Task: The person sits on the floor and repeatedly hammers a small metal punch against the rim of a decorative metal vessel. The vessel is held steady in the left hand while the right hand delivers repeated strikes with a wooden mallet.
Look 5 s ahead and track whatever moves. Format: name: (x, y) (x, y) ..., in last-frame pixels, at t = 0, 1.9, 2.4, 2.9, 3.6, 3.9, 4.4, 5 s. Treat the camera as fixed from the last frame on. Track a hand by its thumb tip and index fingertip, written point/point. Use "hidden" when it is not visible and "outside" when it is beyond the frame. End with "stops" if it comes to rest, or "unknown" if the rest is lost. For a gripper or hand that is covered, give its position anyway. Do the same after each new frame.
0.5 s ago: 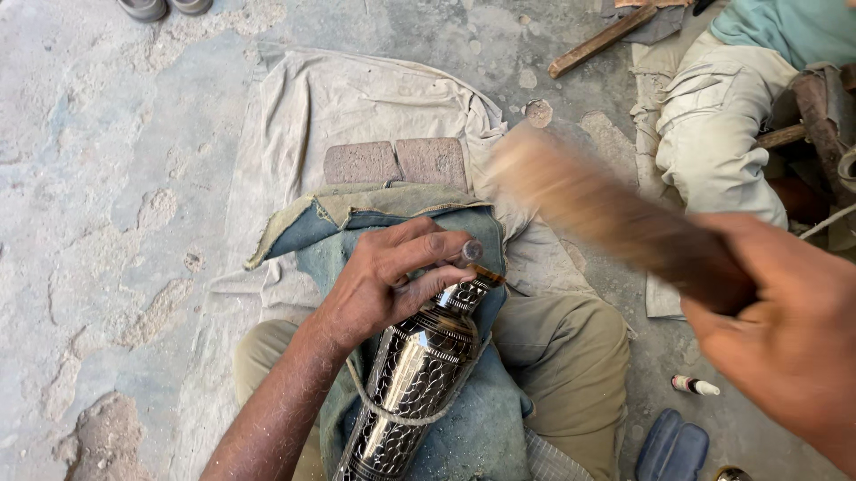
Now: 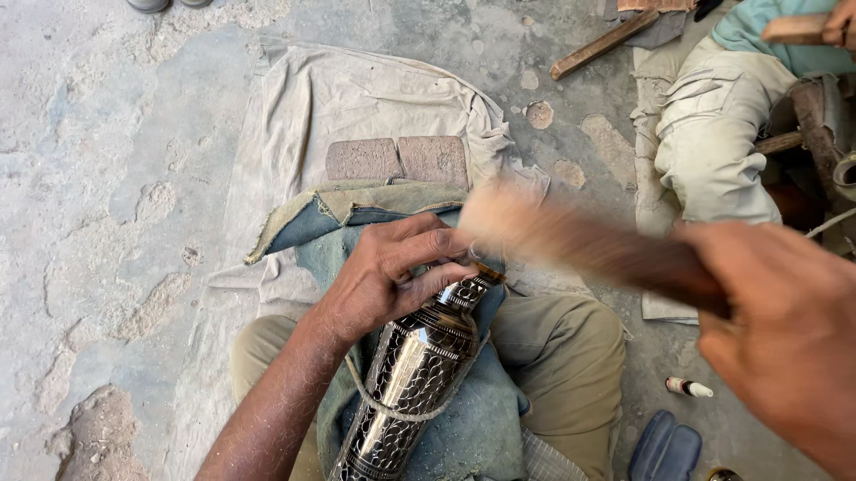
wooden mallet stick: (602, 254) (534, 260) (520, 260) (513, 258) (663, 263) (657, 268) (696, 248) (700, 226)
small metal punch: (475, 254) hidden hidden hidden (486, 255) (492, 272) (496, 270) (507, 269)
right hand: (688, 298)/(686, 238) (507, 263)/(515, 253) (493, 269)/(508, 262) (489, 275)/(509, 253) (601, 325)/(628, 284) (673, 330)/(685, 275) (687, 317)/(686, 260) (667, 308)/(679, 256)

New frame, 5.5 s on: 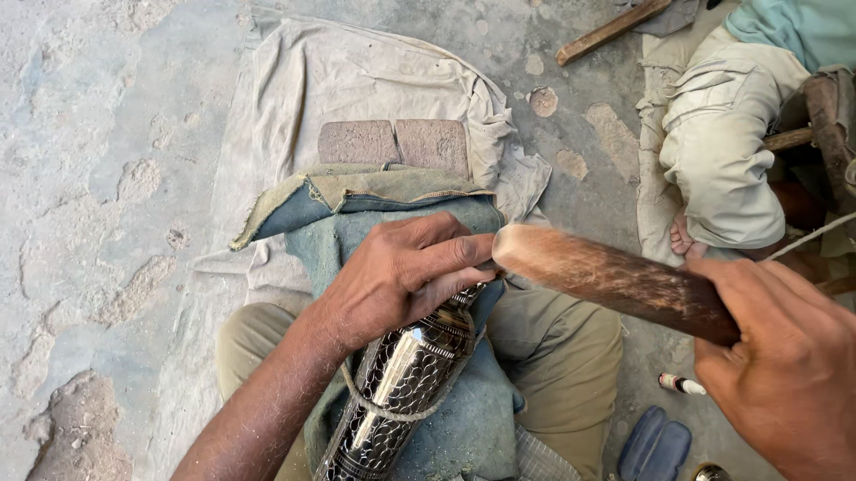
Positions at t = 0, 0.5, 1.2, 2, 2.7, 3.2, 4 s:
wooden mallet stick: (622, 283) (708, 242) (634, 264) (797, 227) (736, 183) (820, 166) (612, 235)
small metal punch: (506, 259) (505, 256) (500, 256) (499, 255) (473, 226) (483, 235) (476, 240)
left hand: (488, 283)/(502, 242) (488, 282)/(500, 240) (485, 282)/(493, 239) (484, 280)/(495, 242) (475, 264)/(472, 221) (476, 269)/(479, 224) (478, 265)/(479, 223)
right hand: (691, 319)/(711, 265) (693, 307)/(703, 261) (717, 303)/(729, 256) (688, 301)/(708, 260) (720, 266)/(744, 242) (707, 267)/(719, 218) (689, 256)/(694, 209)

